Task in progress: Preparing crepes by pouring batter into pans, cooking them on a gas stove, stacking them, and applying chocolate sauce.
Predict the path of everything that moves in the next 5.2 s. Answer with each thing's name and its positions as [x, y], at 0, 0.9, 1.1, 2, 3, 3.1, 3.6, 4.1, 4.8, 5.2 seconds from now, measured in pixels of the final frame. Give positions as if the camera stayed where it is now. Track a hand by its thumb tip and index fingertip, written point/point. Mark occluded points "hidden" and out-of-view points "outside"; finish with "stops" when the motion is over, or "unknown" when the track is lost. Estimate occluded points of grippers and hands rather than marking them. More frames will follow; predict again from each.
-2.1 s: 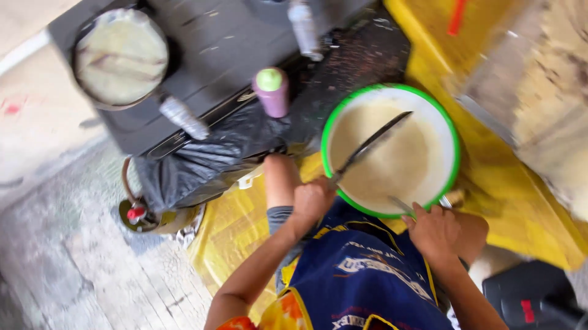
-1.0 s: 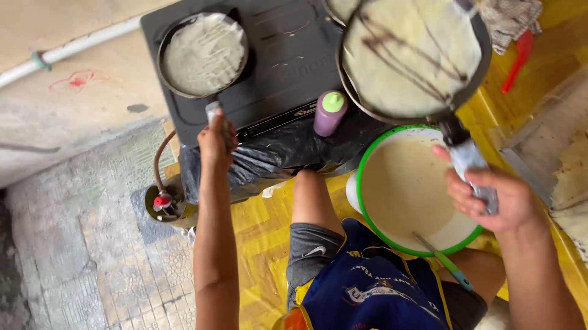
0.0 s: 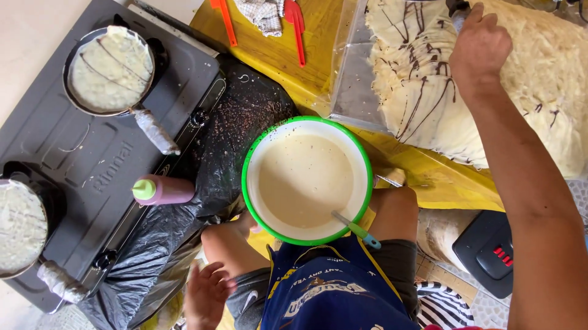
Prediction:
small frying pan with wrapped handle: [459, 5] [98, 284] [176, 232] [231, 198] [278, 194] [280, 187] [289, 173] [267, 167] [304, 170] [314, 187]
purple squeeze bottle with green cap: [165, 190] [166, 186] [201, 202] [293, 193] [163, 186] stops
ladle with green handle: [355, 228] [355, 228] [355, 228] [355, 228] [349, 205] [355, 195] [344, 201] [322, 172] [323, 193] [341, 183]
left hand: [193, 265]/[221, 265] outside [219, 307]/[223, 313] [249, 280]/[248, 290] [268, 261]/[254, 280] [267, 253]/[252, 268] [268, 225]/[264, 239] [250, 229]/[259, 242] [280, 220]/[285, 236] [289, 245]/[282, 254]
right hand: [468, 47]/[483, 4] [156, 203]/[171, 166] [197, 220]/[195, 171] [279, 204]/[290, 165] [377, 214]/[379, 208] [390, 206]/[391, 204] [387, 224]/[386, 203] [378, 203]/[368, 188] [371, 224]/[366, 207] [376, 218]/[379, 198]

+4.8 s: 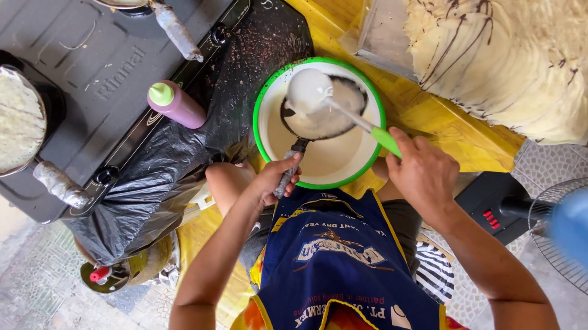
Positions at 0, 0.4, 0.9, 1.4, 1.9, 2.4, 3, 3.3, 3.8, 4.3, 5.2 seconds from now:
small frying pan with wrapped handle: [324, 108] [334, 126] [342, 117] [329, 113] [308, 110] [317, 117] [293, 106] [315, 112] [313, 109] [297, 103] outside
small frying pan with wrapped handle: [127, 3] [127, 3] [127, 3] [127, 3] [127, 3] [127, 3] [127, 3] [127, 3] [127, 3] outside outside
ladle with green handle: [354, 116] [366, 118] [381, 113] [345, 152] [350, 138] [365, 120] [354, 165] [352, 172] [359, 174] [364, 179] [364, 179]
left hand: [297, 153]/[299, 172] [305, 177]/[295, 188] [308, 189]/[303, 195] [297, 188]/[294, 196] [279, 190]/[272, 197] [286, 186]/[281, 195] [265, 187]/[249, 191] [268, 182]/[251, 185] [258, 177]/[249, 172] [295, 167]/[296, 173] [153, 20]/[198, 29]
right hand: [397, 153]/[394, 134] [395, 156]/[400, 137] [414, 160]/[424, 142] [380, 181]/[373, 185] [391, 176]/[384, 167] [397, 164]/[408, 148] [373, 177]/[372, 172] [367, 177]/[363, 175] [376, 159]/[385, 164] [152, 19]/[156, 33] outside

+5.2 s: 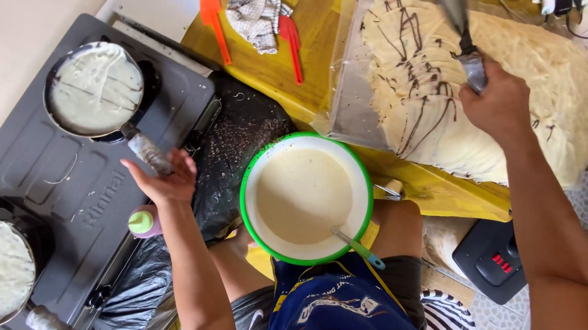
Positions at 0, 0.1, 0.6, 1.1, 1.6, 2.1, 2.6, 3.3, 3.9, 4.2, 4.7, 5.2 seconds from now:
small frying pan with wrapped handle: [454, 16] [420, 17] [413, 27] [349, 46] [132, 228] [123, 329] [273, 239] [169, 261] [209, 256] [266, 225] [283, 209] [257, 207]
purple squeeze bottle with green cap: [147, 222] [147, 222] [147, 222] [147, 222] [154, 220] [160, 218] [299, 234] [239, 225] [152, 231] stops
ladle with green handle: [356, 248] [356, 248] [356, 248] [356, 248] [356, 248] [356, 248] [356, 248] [356, 248] [332, 240] [348, 227] [357, 223] [333, 205]
left hand: [122, 163]/[169, 152] [158, 180]/[216, 177] [259, 233]/[280, 248] [304, 275]/[300, 292] [268, 280]/[253, 262] outside [281, 298]/[282, 308] outside outside [268, 286]/[261, 306] [269, 258]/[263, 272] [251, 257]/[257, 272]
right hand: [467, 85]/[476, 53] [464, 84]/[484, 44] [471, 76]/[476, 30] [443, 39]/[415, 9] [249, 270]/[244, 250] [159, 222]/[169, 187] [306, 244]/[301, 205] [234, 236]/[236, 186] [318, 241]/[335, 229] [371, 241]/[382, 235] [401, 252]/[400, 233] [385, 238]/[375, 225]

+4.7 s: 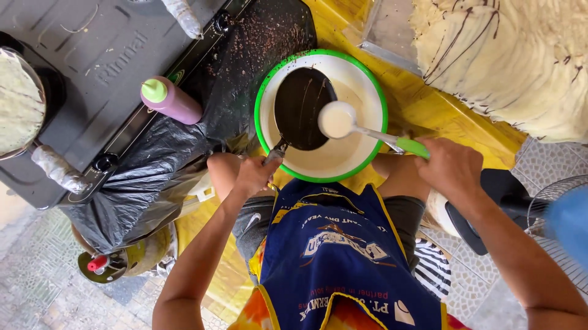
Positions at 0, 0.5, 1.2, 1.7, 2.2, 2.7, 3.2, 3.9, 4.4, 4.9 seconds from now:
small frying pan with wrapped handle: [15, 104] [15, 104] [15, 104] [15, 104] [15, 104] [15, 104] [15, 104] [15, 104] outside [262, 20]
small frying pan with wrapped handle: [304, 108] [283, 94] [326, 87] [335, 107] [334, 104] [330, 113] [325, 119] [313, 114] [181, 37] outside
ladle with green handle: [375, 135] [361, 99] [356, 116] [376, 100] [392, 98] [360, 161] [354, 165] hidden hidden [366, 175]
left hand: [281, 161]/[271, 175] [265, 151]/[268, 169] [305, 143]/[307, 163] [300, 166]/[293, 178] [300, 167]/[292, 179] [278, 169]/[260, 165] [281, 166]/[274, 172] [272, 169]/[270, 175] [204, 145]/[215, 170] [58, 156]/[83, 160]
right hand: [416, 159]/[417, 144] [407, 135]/[402, 117] [398, 150]/[395, 130] [402, 142]/[409, 123] [419, 145]/[427, 129] [375, 174]/[369, 167] [360, 175]/[363, 166] [140, 181]/[149, 170] outside [341, 115]/[315, 113]

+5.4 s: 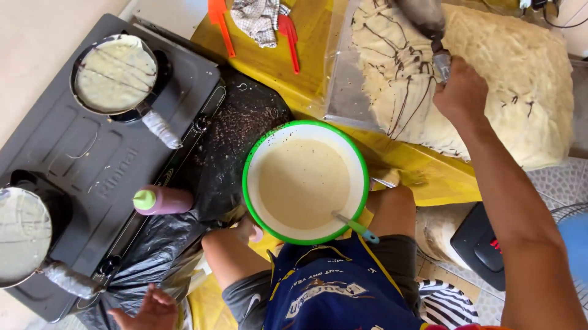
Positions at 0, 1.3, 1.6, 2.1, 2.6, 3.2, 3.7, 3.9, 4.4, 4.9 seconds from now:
small frying pan with wrapped handle: [420, 15] [109, 286] [206, 225] [281, 199] [109, 246] [238, 201] [280, 177] [283, 174] [266, 172] [271, 155]
purple squeeze bottle with green cap: [164, 200] [160, 198] [236, 228] [318, 203] [222, 182] [174, 188] stops
ladle with green handle: [355, 226] [355, 226] [355, 226] [355, 226] [355, 226] [336, 219] [361, 193] [355, 199] [323, 178] [320, 186]
left hand: [105, 311]/[151, 286] outside [236, 294]/[237, 306] [290, 265]/[287, 273] [200, 303]/[197, 305] [259, 282]/[253, 296] [267, 241]/[252, 250] [265, 227]/[254, 241] [261, 224]/[261, 240] [288, 227]/[291, 234]
right hand: [442, 85]/[452, 65] [156, 216]/[169, 176] [240, 254]/[241, 209] [320, 220]/[324, 187] [218, 201]/[224, 162] [339, 229]/[338, 208] [391, 204]/[402, 200] [397, 214]/[399, 198] [370, 209]/[367, 191] [373, 219]/[367, 204]

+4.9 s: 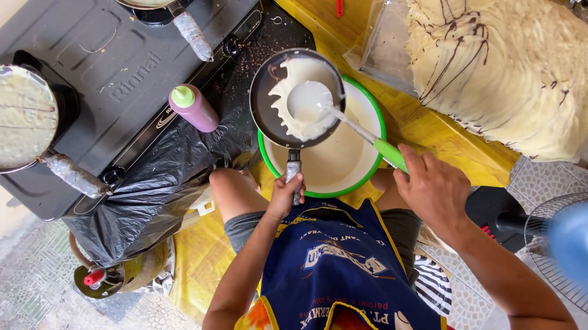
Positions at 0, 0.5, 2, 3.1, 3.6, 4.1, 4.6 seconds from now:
small frying pan with wrapped handle: [297, 98] [330, 132] [325, 139] [302, 146] [306, 152] [310, 157] [302, 128]
small frying pan with wrapped handle: [150, 3] [150, 3] [150, 3] [150, 3] [150, 3] [150, 3] outside
ladle with green handle: [354, 126] [360, 128] [355, 181] [364, 190] stops
left hand: [302, 172]/[302, 181] [308, 170]/[299, 185] [280, 182]/[268, 189] [285, 205]/[274, 212] unknown
right hand: [405, 165]/[403, 148] [393, 164]/[398, 149] [369, 192]/[367, 182] outside outside outside [167, 16]/[168, 32]

